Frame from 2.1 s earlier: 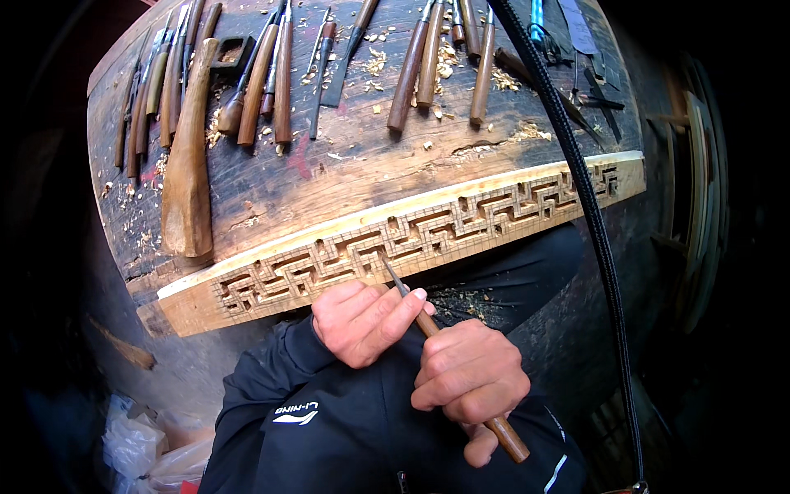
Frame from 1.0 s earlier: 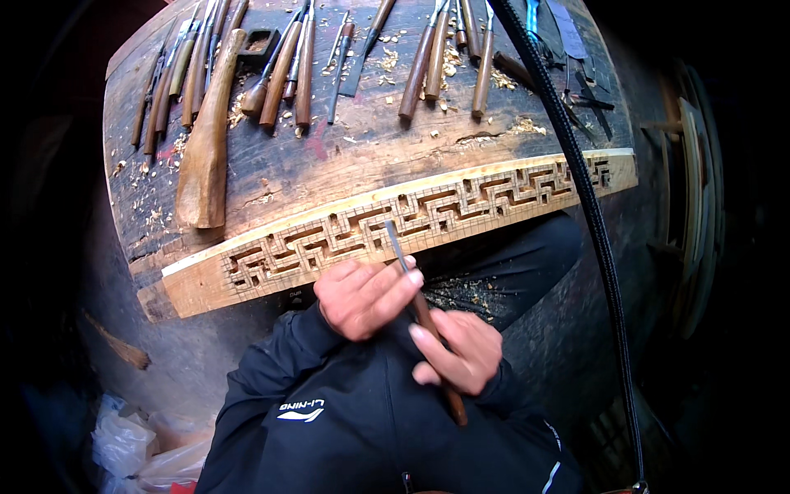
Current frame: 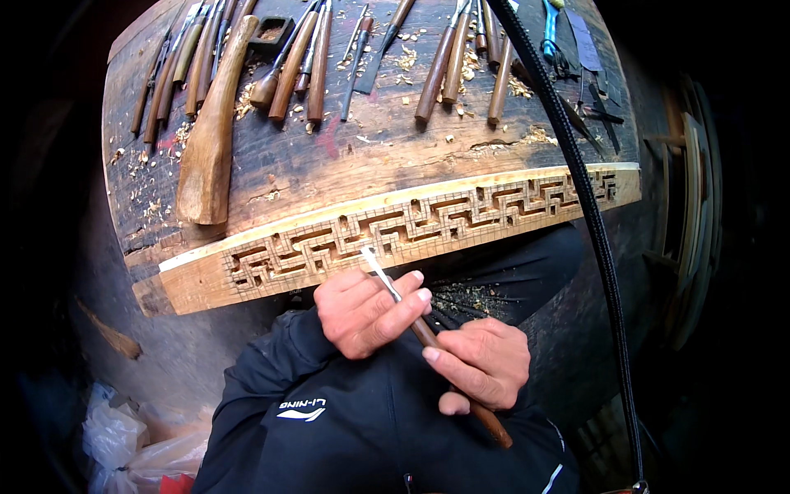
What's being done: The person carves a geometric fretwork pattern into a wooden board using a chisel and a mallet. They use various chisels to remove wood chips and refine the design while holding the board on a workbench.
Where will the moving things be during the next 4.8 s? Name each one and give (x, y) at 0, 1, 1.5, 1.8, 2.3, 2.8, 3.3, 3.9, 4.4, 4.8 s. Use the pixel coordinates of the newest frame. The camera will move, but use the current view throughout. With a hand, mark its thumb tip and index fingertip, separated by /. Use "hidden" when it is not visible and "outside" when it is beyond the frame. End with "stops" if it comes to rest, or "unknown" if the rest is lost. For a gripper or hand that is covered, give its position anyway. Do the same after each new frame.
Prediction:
narrow chisel with reddish-brown wooden handle: (431, 343) (420, 110) (397, 78) stops
left hand: (415, 310)/(428, 287) (330, 252)/(320, 238) (317, 236)/(307, 225) (301, 226)/(292, 214) (302, 225)/(298, 216) (271, 176)/(262, 167) (387, 33)/(369, 34) (411, 71)/(390, 67) (388, 81)/(376, 75) (386, 121)/(374, 108)
right hand: (427, 395)/(432, 344) (423, 105)/(405, 66) (428, 110)/(414, 72) (477, 93)/(477, 89) (516, 86)/(503, 77) (525, 83)/(521, 81) (501, 80)/(508, 80) (510, 81)/(525, 91) (490, 88)/(501, 100) (486, 86)/(490, 101)

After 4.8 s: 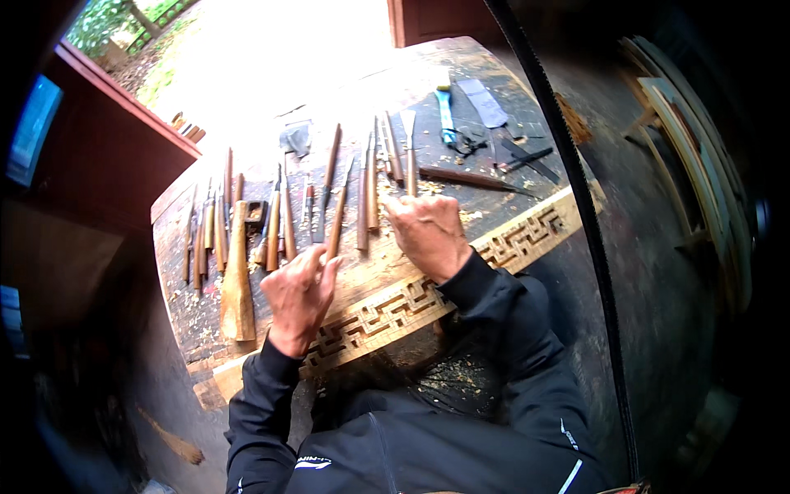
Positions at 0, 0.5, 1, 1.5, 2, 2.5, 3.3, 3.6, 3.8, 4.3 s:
flat chisel with dark brown wooden handle: (479, 180) (483, 175) (473, 372) (422, 381) (424, 374) (418, 367) (419, 386) (425, 381) stops
left hand: (337, 258)/(325, 252) (354, 335)/(349, 329) (403, 370)/(383, 344) (395, 361)/(392, 332) (394, 352)/(393, 327) (396, 348)/(391, 325) (397, 361)/(393, 336) (397, 358)/(398, 331) stops
right hand: (393, 205)/(401, 215) (466, 159)/(468, 161) (455, 439)/(481, 398) (396, 456)/(400, 414) (391, 452)/(409, 405) (360, 420)/(393, 391) (386, 441)/(399, 416) (393, 457)/(410, 420) (382, 451)/(409, 411) (377, 450)/(408, 405)

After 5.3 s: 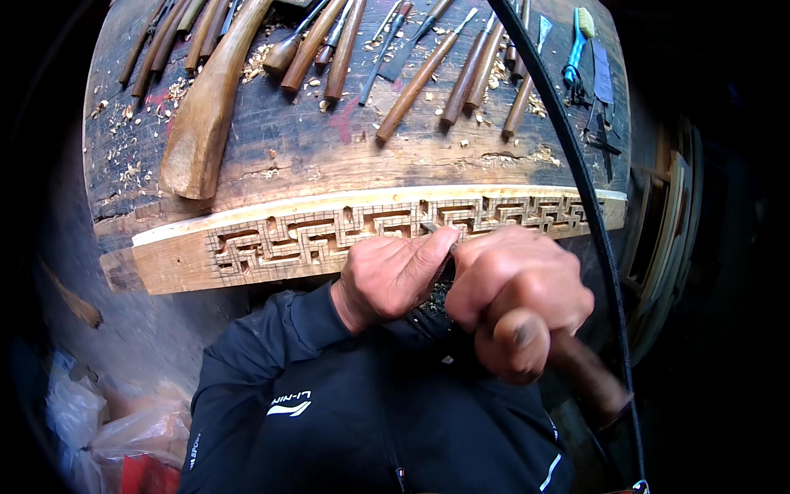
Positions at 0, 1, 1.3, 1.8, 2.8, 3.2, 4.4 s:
flat chisel with dark brown wooden handle: (506, 296) (510, 291) (493, 307) (491, 318) (464, 328) (460, 320) (457, 327)
left hand: (430, 259)/(447, 225) (431, 252)/(451, 220) (429, 271)/(453, 243) (433, 276)/(459, 254) (406, 284)/(429, 261) (403, 276)/(425, 250) (415, 279)/(435, 254)
right hand: (494, 358)/(482, 333) (544, 301)/(495, 307) (559, 371)/(508, 344) (549, 444)/(502, 373) (520, 451)/(477, 387) (513, 450)/(470, 378) (470, 452)/(456, 385)

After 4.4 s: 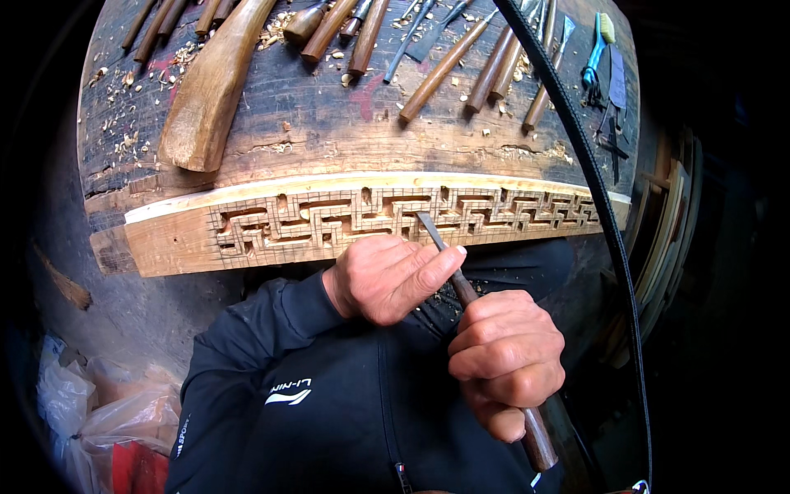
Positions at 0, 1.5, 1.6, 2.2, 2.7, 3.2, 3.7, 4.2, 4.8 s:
flat chisel with dark brown wooden handle: (483, 324) (487, 318) (487, 316) (493, 309) (486, 335) (491, 327) (499, 323) (498, 323) (523, 284)
left hand: (434, 270)/(463, 246) (433, 267)/(459, 242) (433, 264)/(457, 239) (436, 249)/(454, 225) (443, 275)/(465, 257) (444, 270)/(466, 250) (446, 266)/(469, 245) unknown
right hand: (496, 452)/(477, 383) (505, 448)/(484, 380) (496, 443)/(482, 378) (537, 364)/(492, 347) (513, 445)/(488, 389) (548, 437)/(498, 382) (573, 422)/(512, 376) (574, 421)/(512, 375) (620, 319)/(534, 322)

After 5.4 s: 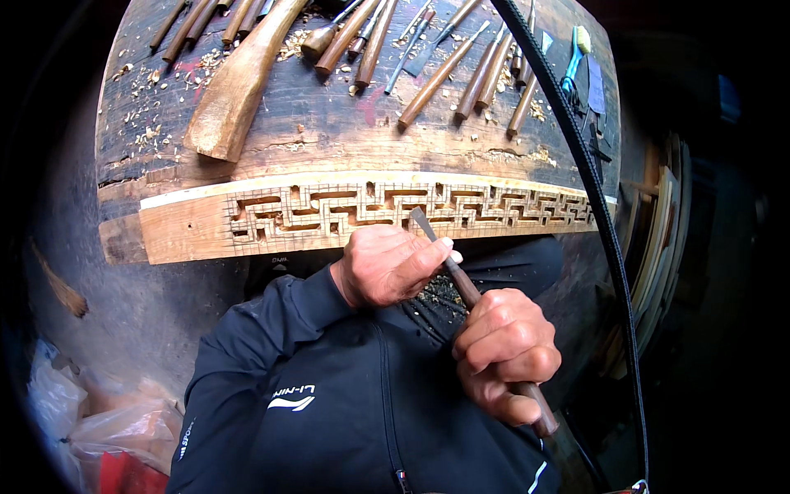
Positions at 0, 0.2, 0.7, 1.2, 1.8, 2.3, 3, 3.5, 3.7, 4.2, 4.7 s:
flat chisel with dark brown wooden handle: (481, 310) (485, 308) (483, 303) (488, 297) (501, 270) (491, 290) (507, 241) (499, 291) (512, 284) (528, 229) (524, 222)
left hand: (435, 258)/(454, 239) (436, 260)/(454, 241) (433, 255)/(455, 235) (438, 254)/(456, 229) (440, 240)/(455, 216) (429, 253)/(452, 228) (434, 226)/(441, 194) (446, 265)/(464, 243) (453, 264)/(480, 234) (456, 248)/(473, 201) (448, 244)/(471, 192)
right hand: (538, 422)/(493, 370) (557, 419)/(498, 364) (542, 417)/(495, 362) (552, 397)/(499, 354) (588, 281)/(523, 312) (591, 359)/(511, 345) (533, 196)/(492, 257) (597, 389)/(542, 363) (577, 385)/(547, 329) (660, 325)/(586, 239) (648, 311)/(559, 242)

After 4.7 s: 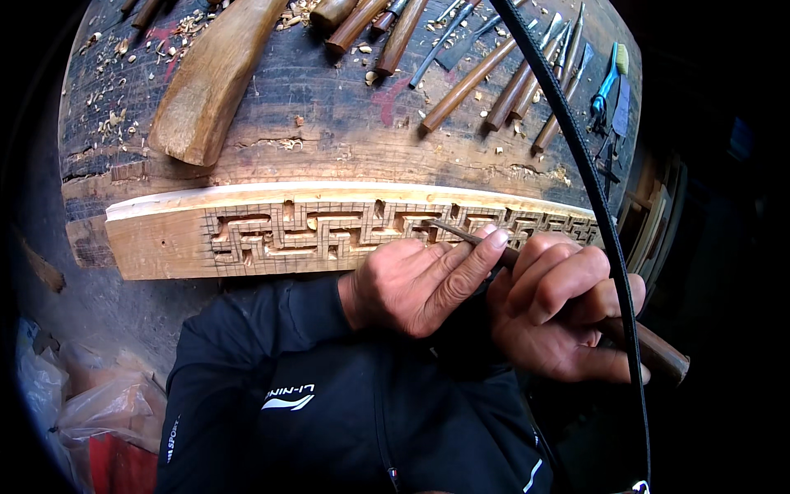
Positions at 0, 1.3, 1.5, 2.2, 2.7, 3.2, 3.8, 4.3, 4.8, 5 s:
flat chisel with dark brown wooden handle: (546, 278) (532, 308) (537, 303) (532, 299) (535, 298) (524, 305) (526, 298) (491, 354) (486, 360) (495, 356)
left hand: (454, 269)/(494, 230) (473, 282)/(495, 244) (464, 288)/(501, 251) (460, 284)/(486, 250) (464, 277)/(490, 243) (470, 286)/(479, 246) (464, 287)/(484, 249) (446, 314)/(483, 305) (434, 317)/(470, 304) (437, 311)/(481, 297)
right hand: (636, 391)/(579, 318) (578, 435)/(552, 348) (604, 424)/(565, 344) (602, 408)/(545, 321) (602, 426)/(557, 334) (567, 432)/(529, 334) (592, 419)/(540, 335) (537, 470)/(496, 402) (525, 459)/(485, 401) (531, 453)/(490, 396)

